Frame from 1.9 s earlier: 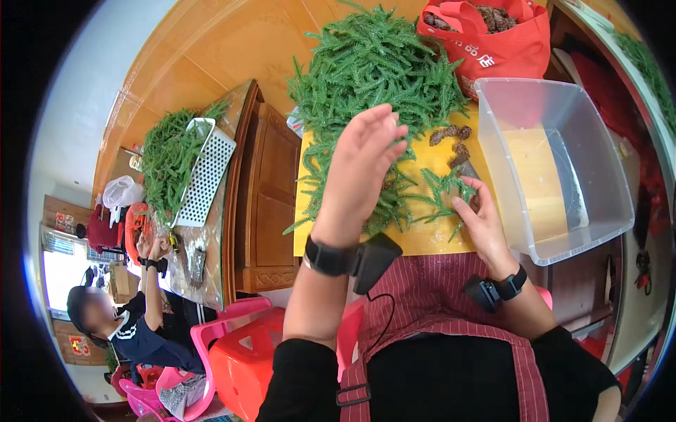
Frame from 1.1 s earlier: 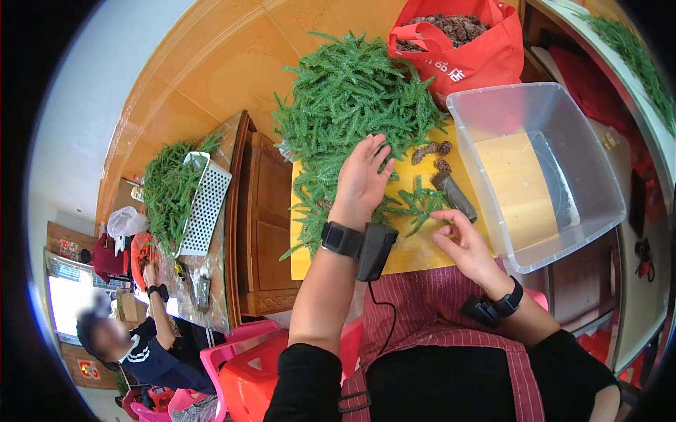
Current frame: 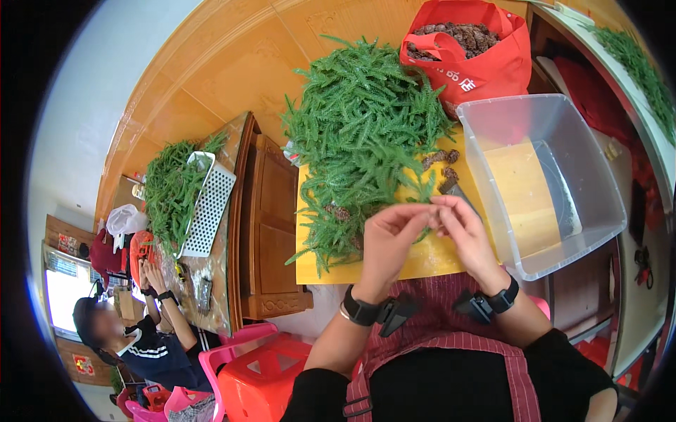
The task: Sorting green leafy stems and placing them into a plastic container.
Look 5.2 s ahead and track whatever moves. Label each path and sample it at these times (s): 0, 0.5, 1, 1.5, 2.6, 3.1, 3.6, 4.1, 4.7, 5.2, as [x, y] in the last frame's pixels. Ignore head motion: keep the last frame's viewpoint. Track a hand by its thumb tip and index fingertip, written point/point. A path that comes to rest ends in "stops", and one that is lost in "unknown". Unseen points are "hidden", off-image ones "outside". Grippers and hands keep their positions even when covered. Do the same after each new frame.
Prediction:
branched green leafy stem: [407, 177] [430, 209] [428, 206] [425, 215] [415, 238] [418, 247] [408, 251] [401, 252] [411, 248] [411, 248]
left hand: [424, 216]/[428, 209] [413, 259]/[419, 254] [408, 230]/[402, 201] [399, 232]/[384, 197] [382, 224]/[372, 212] [384, 234]/[377, 221] [375, 231]/[368, 225] [384, 233]/[377, 224] [393, 241]/[385, 239] [399, 243]/[389, 236]
right hand: [443, 212]/[435, 201] [444, 221]/[436, 202] [462, 223]/[437, 214] [459, 231]/[433, 224] [465, 235]/[449, 218] [460, 231]/[452, 224] [459, 248]/[447, 244] [437, 277]/[440, 272] [435, 261]/[431, 264] [432, 263]/[422, 257]

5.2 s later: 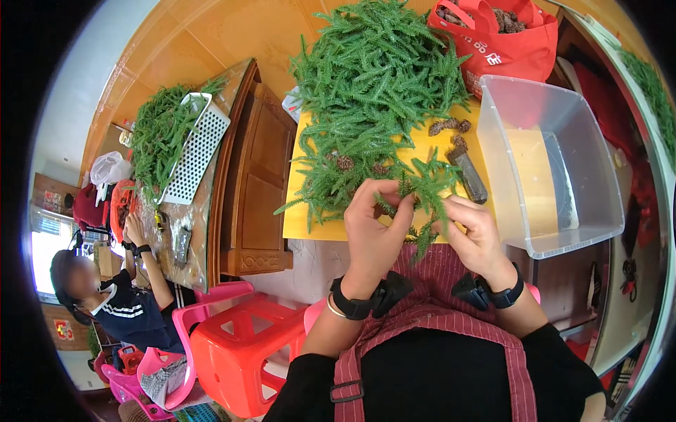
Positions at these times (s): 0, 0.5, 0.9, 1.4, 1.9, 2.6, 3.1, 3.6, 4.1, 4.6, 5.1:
branched green leafy stem: [421, 205] [424, 207] [422, 209] [427, 212] [434, 222] [430, 215] [431, 220] [431, 224] [430, 230] [431, 230] [426, 222]
left hand: [408, 198]/[399, 188] [411, 202]/[402, 197] [408, 205]/[397, 200] [409, 210]/[404, 201] [412, 219]/[421, 209] [416, 217]/[411, 196] [421, 219]/[418, 181] [419, 210]/[421, 195] [416, 219]/[421, 205] [413, 224]/[410, 214] [396, 205]/[392, 196]
right hand: [441, 224]/[431, 217] [439, 217]/[431, 203] [438, 221]/[435, 220] [440, 213]/[433, 188] [441, 220]/[445, 199] [446, 208]/[437, 201] [447, 203]/[434, 205] [442, 212]/[433, 213] [440, 220]/[436, 217] [441, 219]/[437, 218] [449, 210]/[435, 199]

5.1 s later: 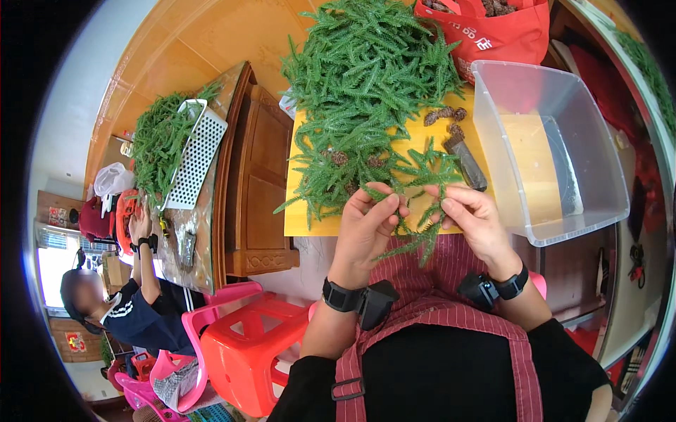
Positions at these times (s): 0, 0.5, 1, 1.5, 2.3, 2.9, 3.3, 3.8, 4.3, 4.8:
branched green leafy stem: [423, 213] [420, 218] [425, 222] [429, 228] [436, 225] [432, 222] [434, 220] [436, 223] [438, 229] [427, 219]
left hand: [391, 197]/[387, 188] [399, 205]/[396, 197] [411, 217]/[404, 206] [414, 222]/[407, 206] [412, 211]/[407, 213] [412, 208]/[408, 205] [415, 208]/[409, 206] [417, 211]/[410, 209] [427, 225]/[421, 222] [414, 212]/[408, 211]
right hand: [446, 200]/[431, 189] [433, 229]/[417, 225] [431, 218]/[423, 192] [430, 224]/[420, 199] [429, 221]/[426, 208] [427, 213]/[418, 205] [432, 203]/[424, 197] [432, 211]/[424, 202] [437, 211]/[434, 210] [431, 222]/[428, 197]

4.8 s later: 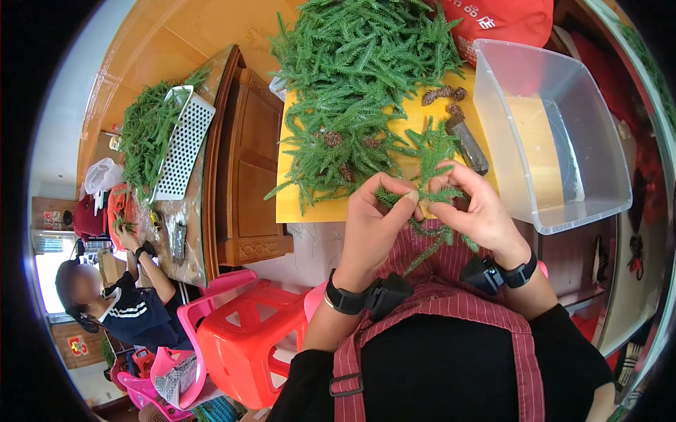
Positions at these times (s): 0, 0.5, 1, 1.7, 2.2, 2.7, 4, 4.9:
branched green leafy stem: [429, 203] [431, 203] [441, 210] [437, 231] [422, 222] [417, 216] [429, 200] [425, 205]
left hand: [415, 195]/[408, 194] [418, 191]/[414, 191] [419, 198]/[416, 195] [426, 216]/[423, 210] [410, 209]/[407, 202] [406, 205]/[402, 196] [413, 205]/[410, 200] [411, 188]/[411, 184]
right hand: [433, 206]/[430, 180] [432, 201]/[431, 182] [447, 193]/[432, 191] [440, 226]/[432, 219] [423, 217]/[433, 207] [426, 206]/[435, 200] [435, 207]/[433, 195] [440, 196]/[431, 189]

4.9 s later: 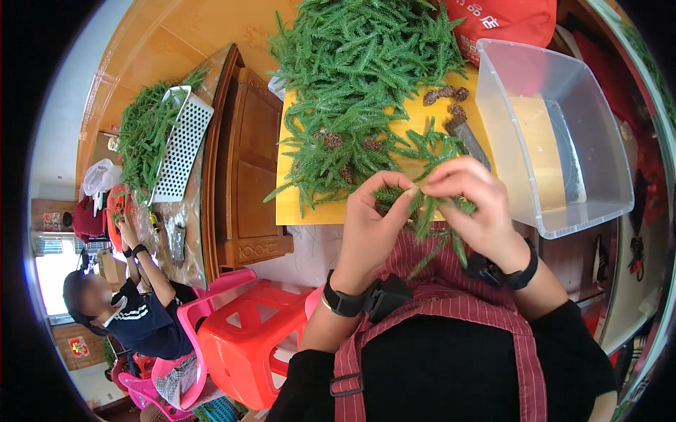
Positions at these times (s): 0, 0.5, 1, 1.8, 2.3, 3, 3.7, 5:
branched green leafy stem: [428, 209] [432, 216] [426, 212] [433, 211] [437, 206] [442, 204] [442, 199] [438, 215]
left hand: [414, 191]/[413, 187] [417, 207]/[412, 201] [412, 202]/[407, 195] [416, 214]/[416, 207] [422, 217]/[423, 214] [426, 222]/[428, 213] [428, 196]/[427, 189] [425, 207]/[429, 196]
right hand: [443, 199]/[434, 192] [439, 215]/[431, 206] [435, 209]/[446, 199] [439, 223]/[429, 211] [443, 215]/[434, 200] [446, 215]/[443, 202] [447, 203]/[449, 188] [460, 186]/[452, 184]

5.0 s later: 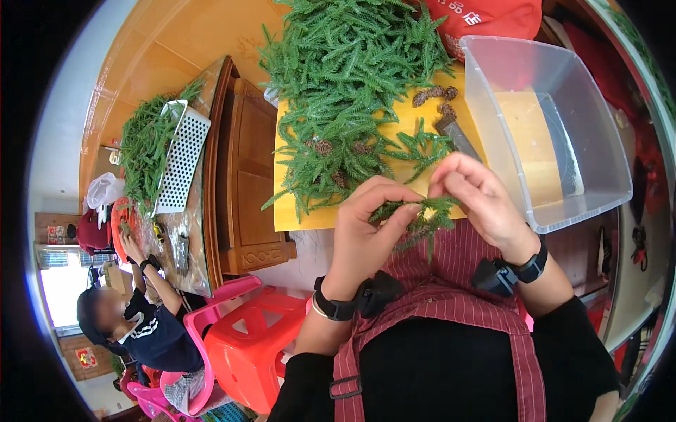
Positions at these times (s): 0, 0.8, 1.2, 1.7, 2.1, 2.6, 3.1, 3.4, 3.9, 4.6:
branched green leafy stem: [425, 215] [417, 241] [406, 241] [403, 240] [403, 241] [404, 243] [404, 248] [404, 250] stops
left hand: [412, 207]/[415, 197] [407, 238]/[409, 228] [402, 233]/[399, 226] [400, 235]/[399, 227] [401, 234]/[399, 226] [403, 236]/[400, 229] [401, 241]/[398, 233] [402, 241]/[399, 234] [401, 241]/[402, 234] [404, 245]/[404, 237]
right hand: [446, 185]/[437, 183] [418, 235]/[409, 238] [411, 234]/[407, 238] [413, 235]/[409, 234] [411, 236]/[410, 236] [411, 238]/[411, 237] [414, 245]/[411, 241] stops

